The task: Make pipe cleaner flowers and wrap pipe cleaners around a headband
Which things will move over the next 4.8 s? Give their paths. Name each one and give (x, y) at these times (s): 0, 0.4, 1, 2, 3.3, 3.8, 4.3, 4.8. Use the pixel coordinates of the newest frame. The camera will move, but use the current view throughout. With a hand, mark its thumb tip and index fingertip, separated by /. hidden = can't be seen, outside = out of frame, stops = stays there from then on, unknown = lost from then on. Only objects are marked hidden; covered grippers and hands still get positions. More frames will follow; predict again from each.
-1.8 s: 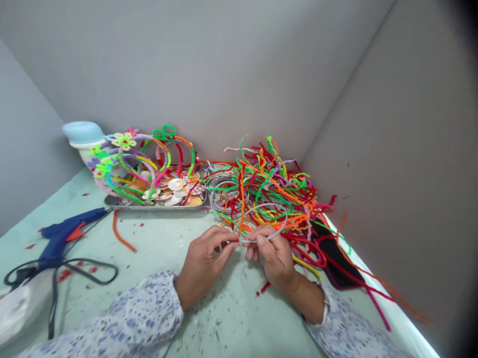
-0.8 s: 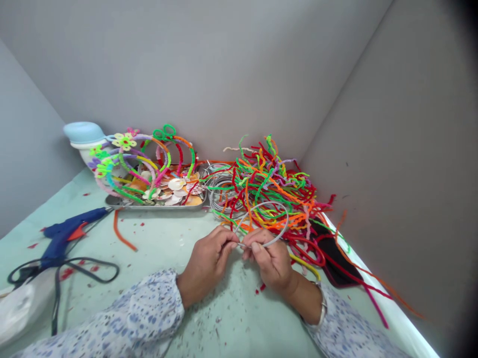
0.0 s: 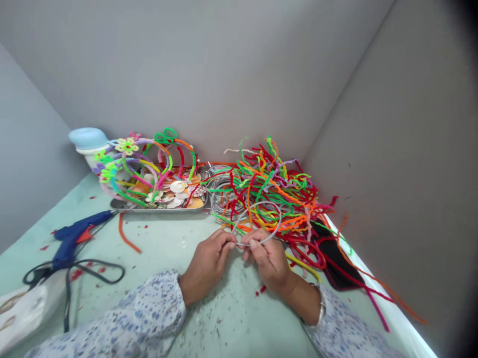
thin grey headband: (272, 204) (272, 212) (274, 212) (272, 229) (274, 228) stops
orange pipe cleaner: (249, 202) (251, 214) (257, 220) (259, 228) (247, 253) (246, 254) (247, 262) (246, 260)
left hand: (233, 244)/(239, 249) (235, 245)/(238, 253) (236, 245)/(239, 254) (236, 242)/(239, 251) (237, 242)/(238, 252) (238, 242)/(236, 254) stops

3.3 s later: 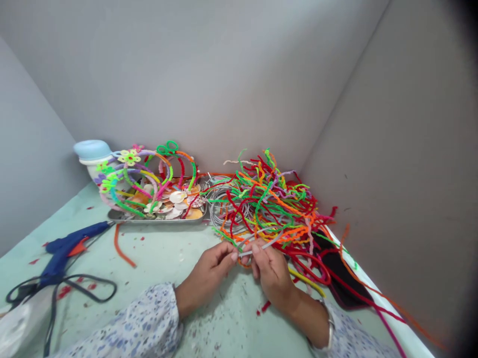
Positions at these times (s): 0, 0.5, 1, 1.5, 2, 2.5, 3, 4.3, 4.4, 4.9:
thin grey headband: (275, 238) (276, 239) (278, 241) (278, 239) (265, 219) (265, 216) (285, 243) (283, 247) (283, 246) (281, 241)
orange pipe cleaner: (247, 266) (246, 267) (248, 275) (247, 273) (248, 260) (258, 291) (261, 298) (255, 300) stops
left hand: (237, 253)/(238, 264) (238, 253)/(236, 266) (239, 258)/(236, 272) (238, 253)/(234, 269) (228, 241)/(225, 255) (227, 240)/(225, 252) (233, 251)/(237, 263) (235, 257)/(234, 257) stops
right hand: (254, 246)/(242, 253) (255, 247)/(242, 253) (255, 249)/(242, 256) (254, 249)/(243, 255) (242, 265)/(234, 253) (252, 253)/(246, 246) (248, 254)/(244, 258) stops

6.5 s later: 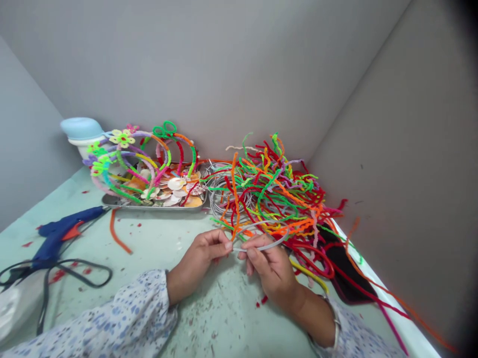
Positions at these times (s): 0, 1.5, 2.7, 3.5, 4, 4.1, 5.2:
thin grey headband: (284, 230) (287, 233) (284, 215) (282, 218) (284, 233) stops
orange pipe cleaner: (235, 194) (247, 202) (245, 203) (247, 212) (257, 232) (248, 258) (246, 265)
left hand: (235, 246)/(228, 253) (233, 245)/(238, 239) (232, 243)/(236, 244) (234, 244)/(237, 250) (236, 246)/(238, 254) (235, 244)/(239, 252) (234, 242)/(232, 257)

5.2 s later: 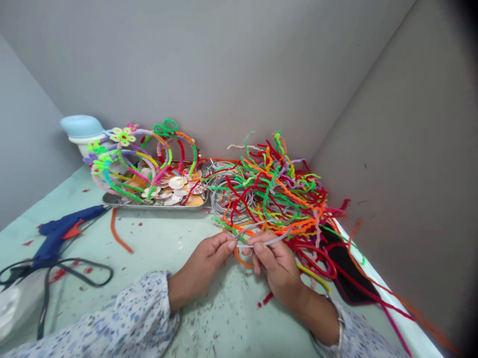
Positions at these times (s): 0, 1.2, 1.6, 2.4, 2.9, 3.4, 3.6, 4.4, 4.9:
thin grey headband: (285, 233) (282, 232) (278, 234) (263, 205) (280, 221) (274, 212) (274, 209) (272, 205) (277, 207)
orange pipe cleaner: (249, 266) (250, 266) (255, 255) (239, 191) (287, 268) (249, 196) (250, 194) (255, 202) (260, 211)
left hand: (236, 242)/(234, 257) (234, 244)/(237, 242) (234, 244)/(234, 247) (225, 229)/(222, 237) (235, 242)/(234, 247) (233, 241)/(228, 252) (232, 244)/(227, 253) (234, 242)/(228, 255) (235, 239)/(236, 242)
right hand: (258, 245)/(249, 246) (257, 239)/(249, 241) (256, 240)/(248, 243) (267, 249)/(244, 257) (252, 242)/(247, 247) (250, 245)/(242, 251) (249, 248)/(242, 254) (251, 247)/(246, 257) (256, 239)/(250, 246)

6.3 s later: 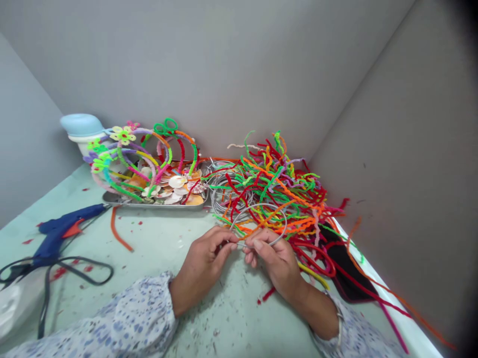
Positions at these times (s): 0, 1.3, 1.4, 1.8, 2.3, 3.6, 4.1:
thin grey headband: (274, 206) (268, 199) (267, 198) (265, 196) (262, 193) (260, 208) (253, 206)
orange pipe cleaner: (260, 221) (262, 220) (262, 219) (264, 217) (264, 215) (249, 250) (250, 254)
left hand: (233, 243)/(240, 245) (233, 243)/(239, 249) (234, 245)/(238, 253) (235, 243)/(239, 251) (236, 243)/(238, 252) (229, 242)/(233, 237) (230, 242)/(237, 237)

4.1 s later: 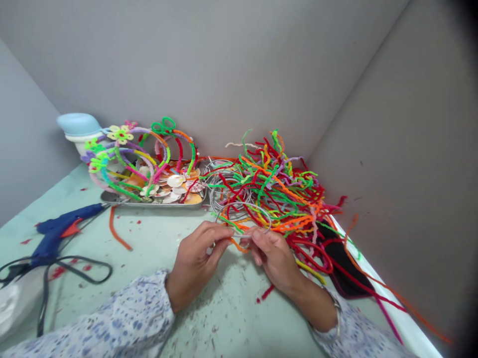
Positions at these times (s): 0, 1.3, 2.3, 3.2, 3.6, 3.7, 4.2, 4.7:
thin grey headband: (250, 204) (271, 230) (273, 231) (271, 220) (272, 215) (272, 216) (271, 214) (272, 228)
orange pipe cleaner: (248, 251) (271, 277) (275, 228) (266, 208) (258, 203) (266, 210) (261, 221) (260, 221)
left hand: (228, 240)/(234, 234) (230, 241)/(234, 236) (233, 241)/(231, 244) (234, 238)/(234, 247) (234, 231)/(235, 244) (234, 230)/(235, 243) (234, 237)/(231, 250) (229, 237)/(233, 232)
right hand: (253, 231)/(242, 243) (251, 238)/(243, 236) (245, 243)/(240, 243) (242, 246)/(236, 248) (244, 241)/(241, 242) (244, 239)/(241, 240) (241, 246)/(236, 247) (247, 234)/(244, 239)

